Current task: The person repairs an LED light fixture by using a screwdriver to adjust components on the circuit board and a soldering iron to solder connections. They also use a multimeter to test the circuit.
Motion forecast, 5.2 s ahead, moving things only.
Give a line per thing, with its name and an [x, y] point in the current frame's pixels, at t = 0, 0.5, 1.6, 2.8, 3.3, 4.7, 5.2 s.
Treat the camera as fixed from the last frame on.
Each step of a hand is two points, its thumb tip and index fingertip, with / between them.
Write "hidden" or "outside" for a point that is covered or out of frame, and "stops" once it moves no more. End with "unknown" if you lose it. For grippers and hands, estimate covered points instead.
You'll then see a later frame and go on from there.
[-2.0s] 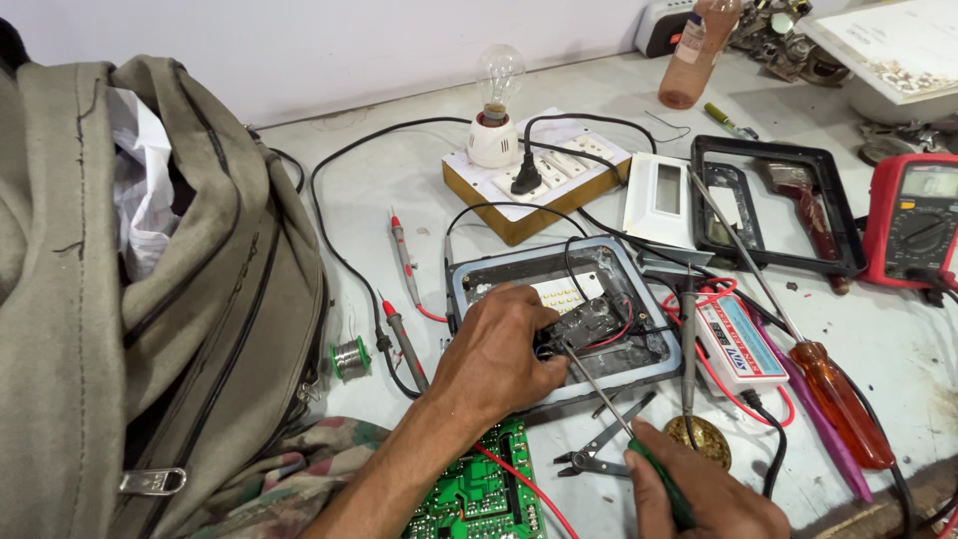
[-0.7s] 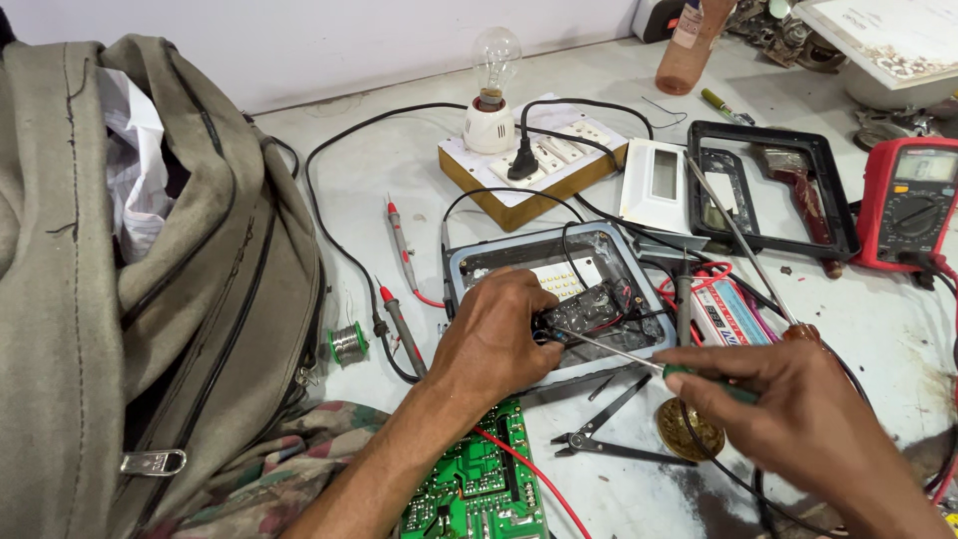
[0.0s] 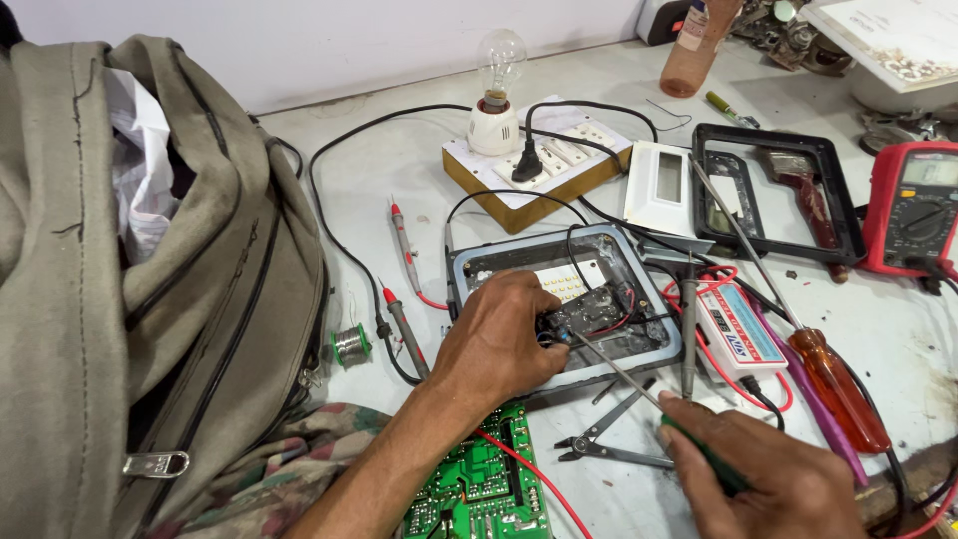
green-handled screwdriver: [663, 412] [650, 409] [633, 412] [649, 402] [651, 418] [620, 421] [648, 423]
right hand: [675, 443]/[674, 400] [660, 440]/[656, 402] [642, 435]/[645, 396] [655, 425]/[657, 387] [662, 452]/[661, 407] [624, 446]/[629, 411] [660, 447]/[663, 408]

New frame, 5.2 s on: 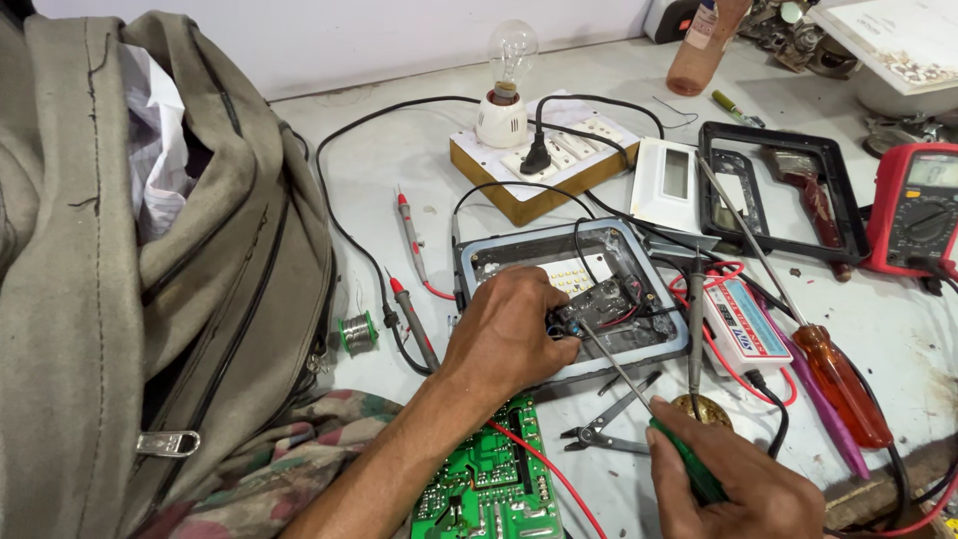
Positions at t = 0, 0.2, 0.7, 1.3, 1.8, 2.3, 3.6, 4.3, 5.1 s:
green-handled screwdriver: [653, 415] [647, 401] [663, 393] [652, 404] [658, 407] [652, 401] [654, 403] [676, 320] [674, 336]
right hand: [663, 439]/[668, 400] [656, 431]/[659, 393] [676, 423]/[671, 382] [665, 431]/[667, 390] [674, 444]/[674, 402] [661, 421]/[668, 385] [665, 428]/[665, 393] [710, 346]/[672, 315] [703, 363]/[680, 331]

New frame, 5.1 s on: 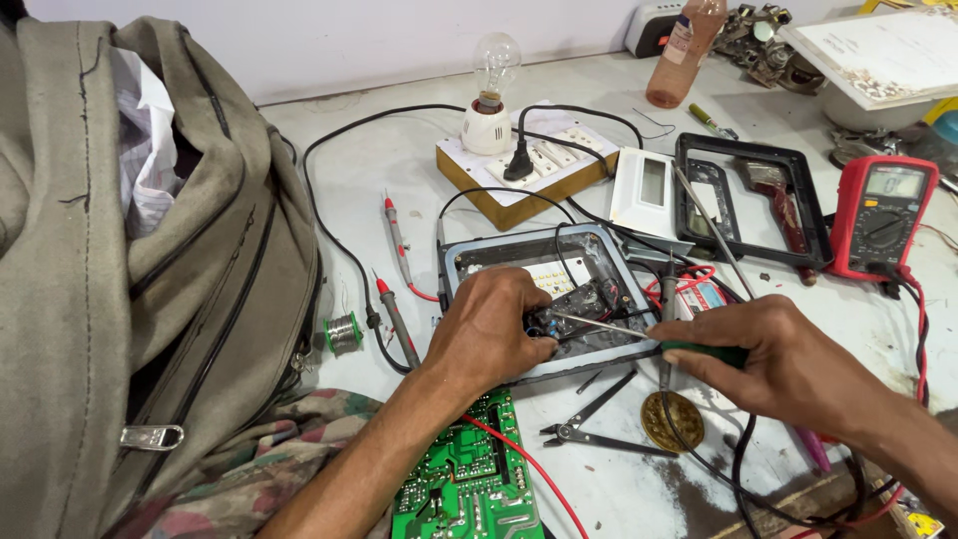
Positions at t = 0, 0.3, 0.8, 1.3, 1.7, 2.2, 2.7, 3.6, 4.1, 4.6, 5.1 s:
green-handled screwdriver: [653, 338] [644, 344] [646, 343] [603, 364] [648, 369] [638, 370] [631, 369] [657, 359] [660, 366] [698, 382] [677, 389]
green circuit board with heat sink: [470, 469] [470, 469] [470, 469] [470, 469] [470, 469] [470, 469] [470, 469] [470, 469] [455, 464] [420, 507] [22, 2]
left hand: [548, 344]/[540, 304] [547, 342]/[542, 301] [550, 345]/[540, 303] [555, 336]/[545, 301] [552, 344]/[546, 304] [554, 345]/[548, 301] [556, 342]/[547, 305] [526, 237]/[522, 167] outside/[362, 517] outside/[261, 523] unknown
right hand: [680, 364]/[659, 334] [678, 384]/[645, 344] [678, 374]/[656, 340] [640, 403]/[611, 363] [681, 407]/[663, 372] [657, 412]/[642, 366] [651, 406]/[633, 367] [666, 391]/[667, 354] [667, 399]/[667, 361] [704, 412]/[704, 373] [676, 421]/[689, 381]

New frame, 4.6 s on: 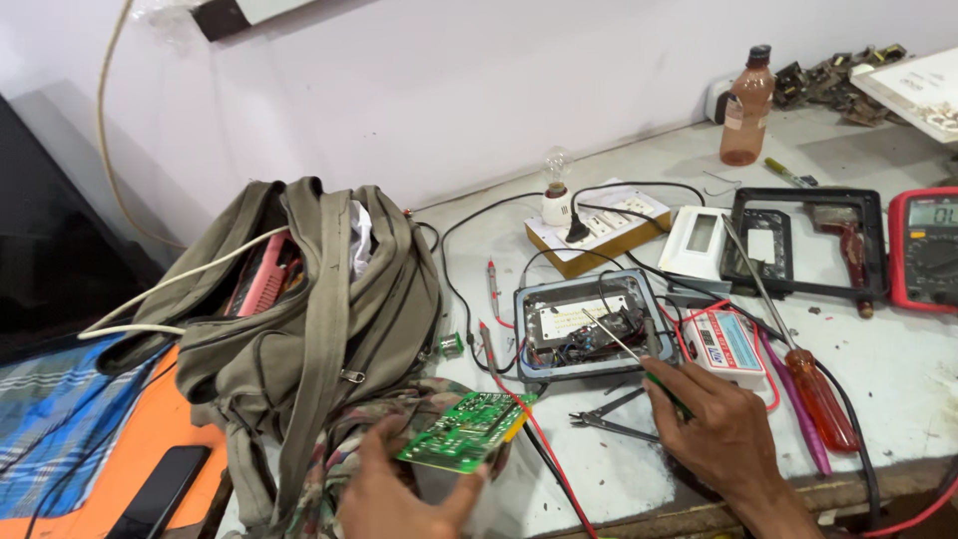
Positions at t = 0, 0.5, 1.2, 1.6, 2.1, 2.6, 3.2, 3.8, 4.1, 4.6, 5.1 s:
green-handled screwdriver: [644, 367] [637, 375] [643, 347] [651, 335] [639, 299] [663, 303] [662, 305] stops
green circuit board with heat sink: [467, 431] [331, 228] [452, 203] [451, 236] stops
left hand: [474, 470]/[390, 418] [333, 233]/[251, 197] [464, 210]/[417, 192] [549, 285]/[551, 252] [569, 326]/[573, 315] [576, 363]/[562, 336] [579, 367]/[572, 339] stops
right hand: [651, 389]/[646, 361] [639, 398]/[643, 369] [653, 369]/[653, 337] [657, 352]/[656, 319] [617, 301]/[609, 293] [646, 307]/[662, 290] [647, 309]/[661, 293] [643, 306]/[657, 293] [642, 307]/[656, 295] [639, 304]/[654, 293] [636, 307]/[646, 297]

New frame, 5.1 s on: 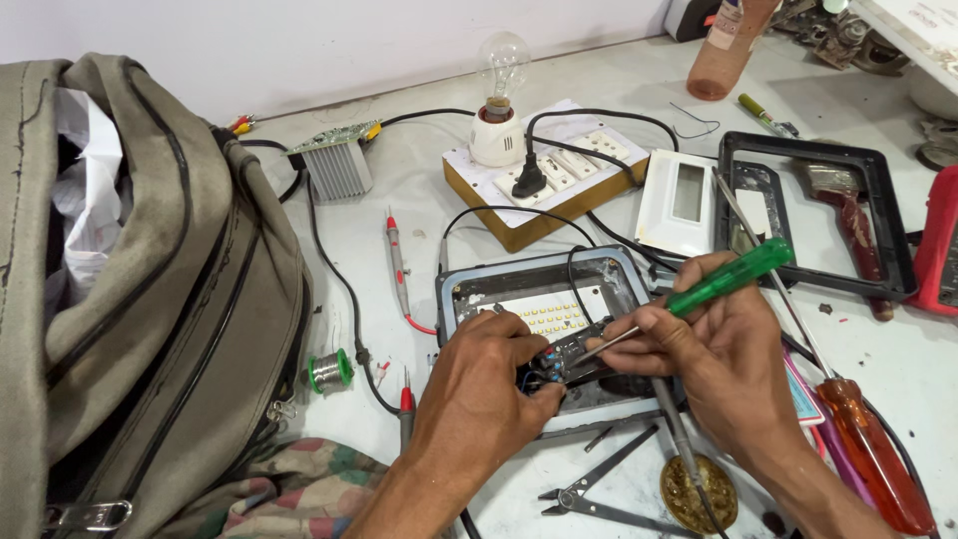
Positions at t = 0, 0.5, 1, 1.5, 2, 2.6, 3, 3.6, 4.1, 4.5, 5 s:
green-handled screwdriver: [683, 304] [697, 345] [682, 303] [703, 306] [695, 363] [707, 338] [692, 308] [689, 307] [691, 309] [683, 301] [703, 295]
left hand: [553, 392]/[542, 353] [554, 391]/[544, 353] [553, 391]/[541, 355] [557, 395]/[546, 349] [564, 389]/[556, 346] [559, 387]/[554, 345] [563, 390]/[555, 349] [569, 394]/[554, 349] [569, 393]/[556, 351] [571, 385]/[556, 353] [571, 390]/[564, 325]
right hand: [652, 307]/[668, 292] [650, 335]/[680, 326] [652, 305]/[672, 290] [669, 299]/[687, 294] [646, 352]/[681, 341] [661, 332]/[693, 323] [660, 306]/[677, 297] [660, 307]/[676, 297] [656, 310]/[673, 300] [655, 298]/[666, 294] [667, 290]/[673, 287]

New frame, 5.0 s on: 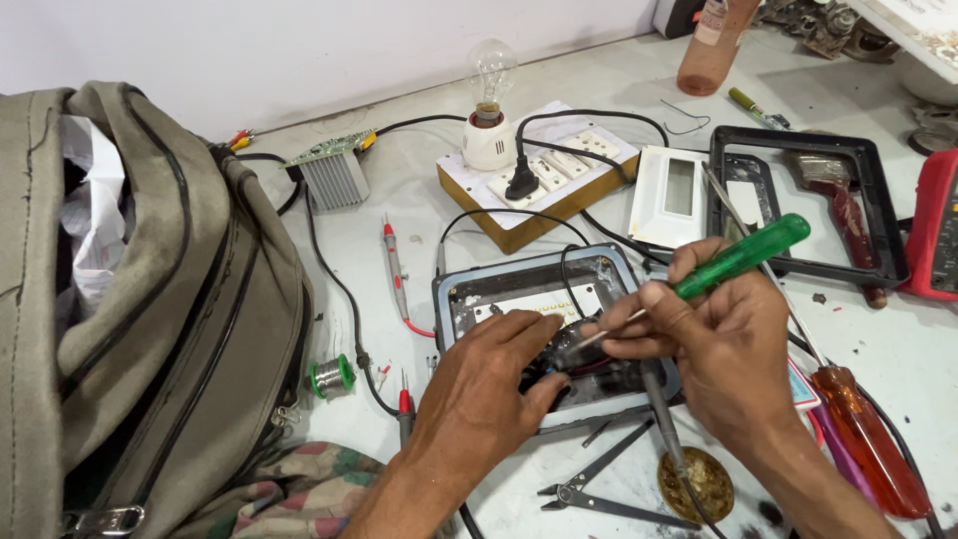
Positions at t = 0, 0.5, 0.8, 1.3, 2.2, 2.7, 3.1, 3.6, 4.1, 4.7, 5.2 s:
green-handled screwdriver: [686, 289] [667, 289] [674, 304] [681, 296] [650, 299] [646, 304] [622, 314] [651, 299] [647, 299] [645, 306] [657, 298]
black LED driver board: [569, 347] [573, 347] [576, 345] [571, 351] [563, 348] [552, 354] [547, 358] [552, 356] stops
left hand: [560, 385]/[552, 323] [561, 385]/[563, 352] [550, 388]/[553, 376] [550, 397]/[539, 346] [541, 382]/[533, 334] [536, 390]/[536, 342] [534, 387]/[532, 344] [537, 389]/[530, 312] [540, 387]/[530, 301] [538, 390]/[535, 297] [539, 391]/[539, 293]
right hand: [650, 285]/[657, 282] [636, 293]/[643, 288] [643, 307]/[656, 304] [648, 298]/[660, 292] [620, 300]/[624, 304] [613, 305]/[623, 298] [591, 319]/[592, 322] [616, 301]/[622, 298] [613, 302]/[623, 294] [607, 308]/[618, 301] [628, 299]/[640, 296]

